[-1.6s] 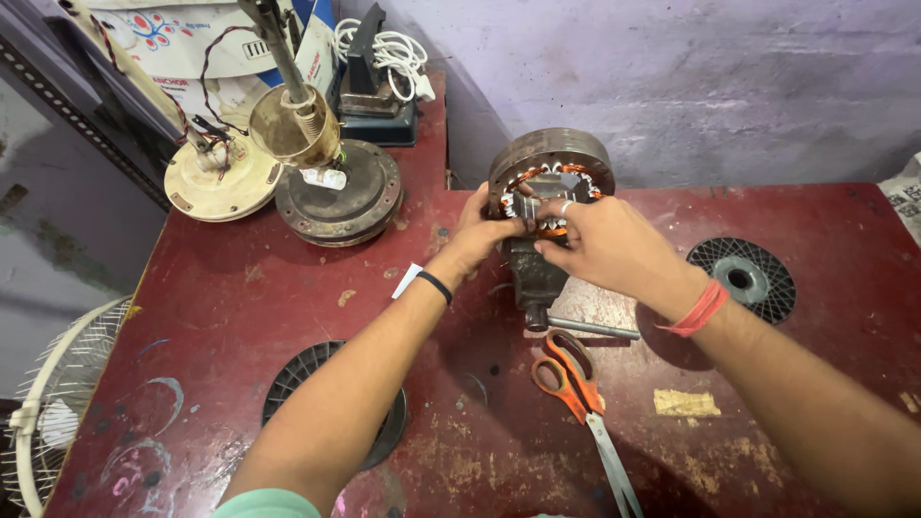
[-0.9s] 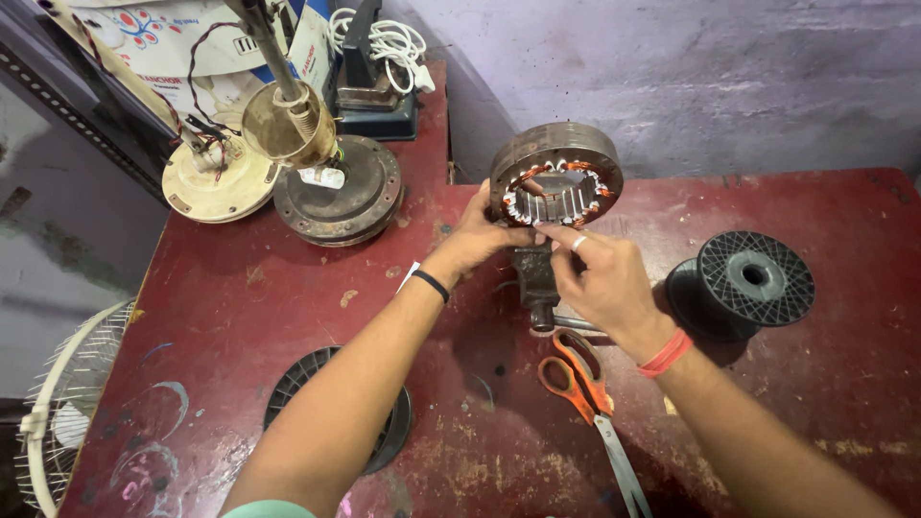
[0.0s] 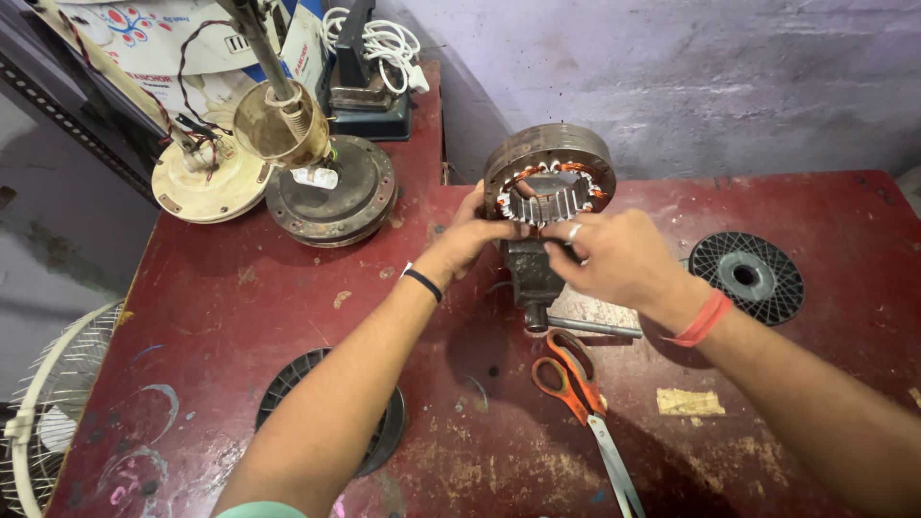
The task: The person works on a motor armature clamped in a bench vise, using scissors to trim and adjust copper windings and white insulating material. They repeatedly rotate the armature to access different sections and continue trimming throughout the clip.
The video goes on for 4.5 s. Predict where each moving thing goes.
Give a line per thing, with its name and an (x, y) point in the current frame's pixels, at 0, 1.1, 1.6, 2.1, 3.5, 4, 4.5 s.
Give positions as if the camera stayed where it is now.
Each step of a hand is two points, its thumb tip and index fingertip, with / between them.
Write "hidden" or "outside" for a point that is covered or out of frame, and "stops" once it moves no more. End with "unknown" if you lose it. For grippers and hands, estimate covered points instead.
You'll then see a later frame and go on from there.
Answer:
left hand: (521, 234)/(525, 193) (564, 260)/(543, 231) (570, 243)/(553, 242) (572, 243)/(555, 227) (538, 230)/(537, 234) (563, 235)/(547, 225) (570, 233)/(554, 223)
right hand: (552, 246)/(548, 230) (543, 193)/(518, 171) (548, 196)/(525, 183) (548, 195)/(530, 182) (551, 197)/(538, 185) stops

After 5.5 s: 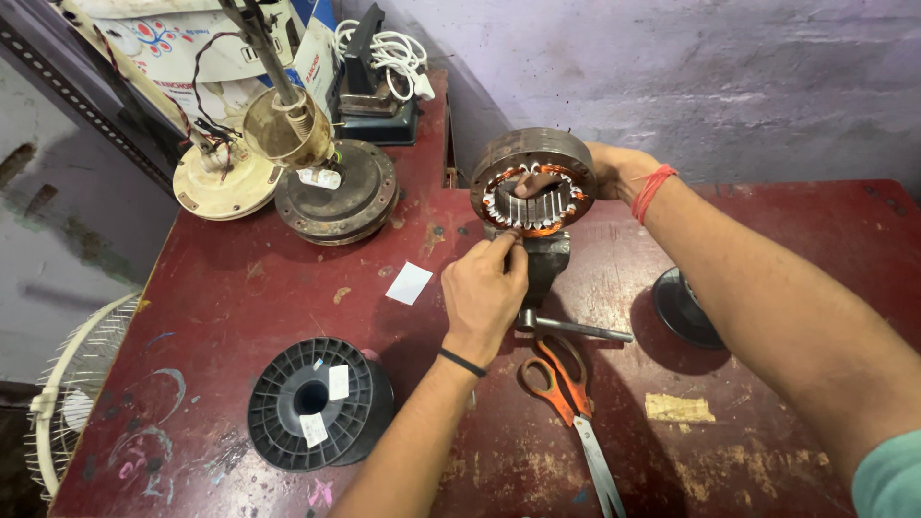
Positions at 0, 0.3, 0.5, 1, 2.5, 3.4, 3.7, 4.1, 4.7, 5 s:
left hand: (516, 242)/(516, 233) (516, 246)/(514, 237) (513, 241)/(495, 226) (516, 222)/(501, 140) (520, 211)/(494, 168) (513, 228)/(511, 182) (514, 230)/(509, 180) (510, 227)/(503, 184) (503, 229)/(503, 188) (502, 231)/(504, 190)
right hand: (523, 195)/(511, 180) (523, 196)/(511, 180) (528, 183)/(515, 169) (584, 199)/(603, 141) (525, 164)/(493, 169) (561, 123)/(525, 137) (643, 120)/(554, 143) (585, 139)/(548, 157) (547, 212)/(538, 168) (517, 226)/(521, 184)

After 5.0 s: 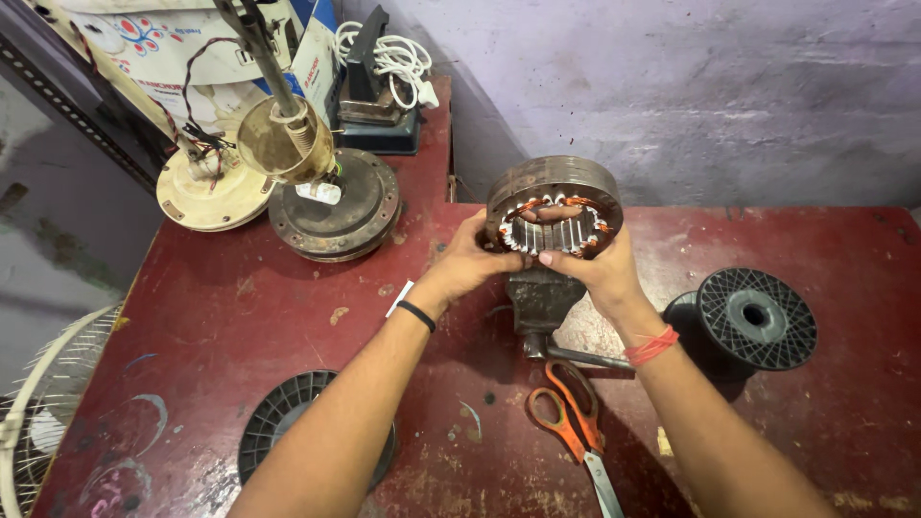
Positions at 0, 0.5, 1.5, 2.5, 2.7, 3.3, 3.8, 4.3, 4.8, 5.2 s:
right hand: (543, 260)/(547, 216) (541, 262)/(542, 223) (534, 269)/(532, 223) (539, 268)/(542, 221) (540, 264)/(546, 218) (540, 269)/(538, 224) (560, 278)/(602, 244) (537, 277)/(537, 269) (535, 278)/(534, 268) (614, 247)/(676, 180)

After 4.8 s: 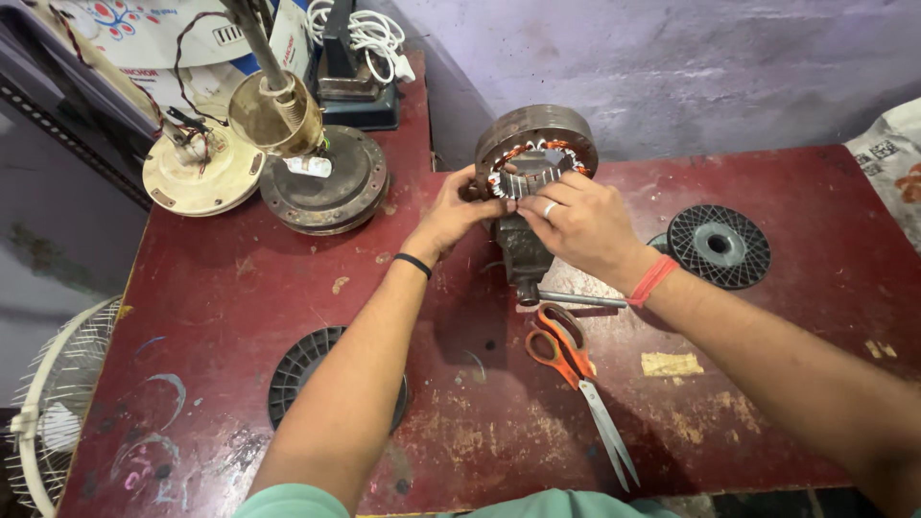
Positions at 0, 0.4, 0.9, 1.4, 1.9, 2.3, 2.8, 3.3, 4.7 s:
left hand: (509, 209)/(511, 173) (509, 209)/(512, 175) (509, 209)/(513, 170) (511, 205)/(513, 166) (517, 207)/(513, 161) (520, 205)/(509, 157) (521, 204)/(513, 165) (520, 206)/(517, 173) (519, 207)/(504, 147)
right hand: (524, 213)/(522, 204) (592, 178)/(642, 114) (529, 201)/(532, 167) (532, 201)/(536, 156) (531, 202)/(540, 160) stops

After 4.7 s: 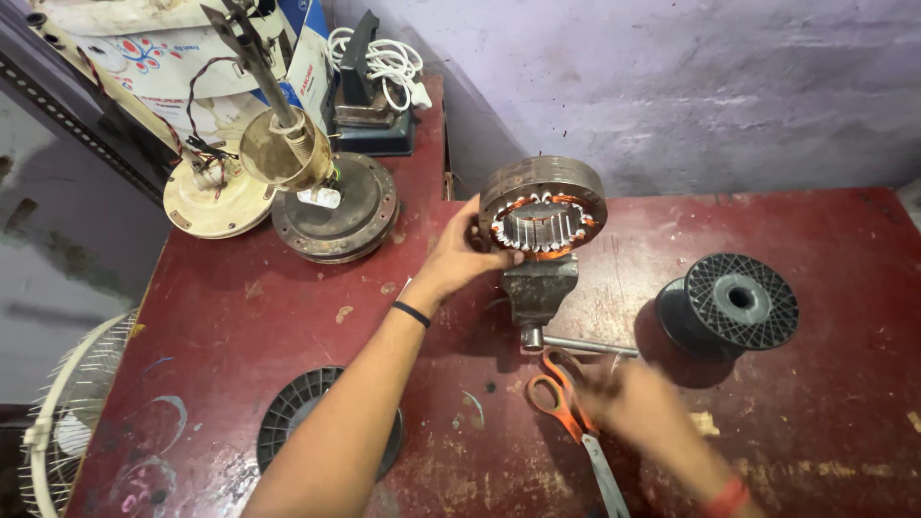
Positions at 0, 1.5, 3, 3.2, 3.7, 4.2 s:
orange-handled scissors: (587, 436) (528, 101) (639, 111) (710, 214) (614, 413) (600, 433)
left hand: (520, 259)/(508, 195) (557, 296)/(541, 241) (533, 260)/(459, 208) (535, 257)/(483, 178) (536, 265)/(522, 207) (532, 270)/(525, 222)
right hand: (579, 389)/(597, 378) (527, 150)/(521, 148) (618, 127)/(612, 133) (677, 235)/(673, 247) (616, 453)/(620, 452) (648, 354)/(646, 352)

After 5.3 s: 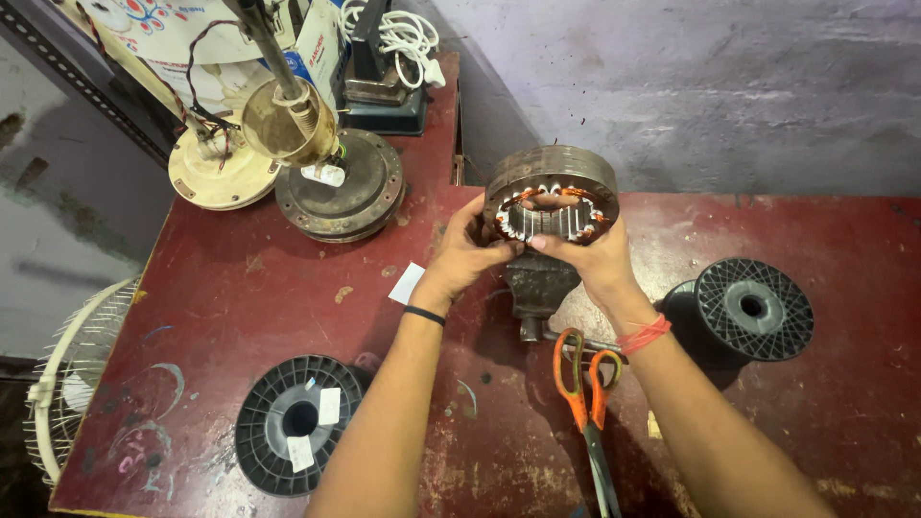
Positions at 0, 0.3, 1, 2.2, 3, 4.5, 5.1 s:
right hand: (536, 245)/(544, 202) (533, 249)/(538, 207) (530, 250)/(537, 210) (573, 253)/(574, 188) (549, 298)/(535, 256) (531, 296)/(525, 312) (495, 324)/(492, 335)

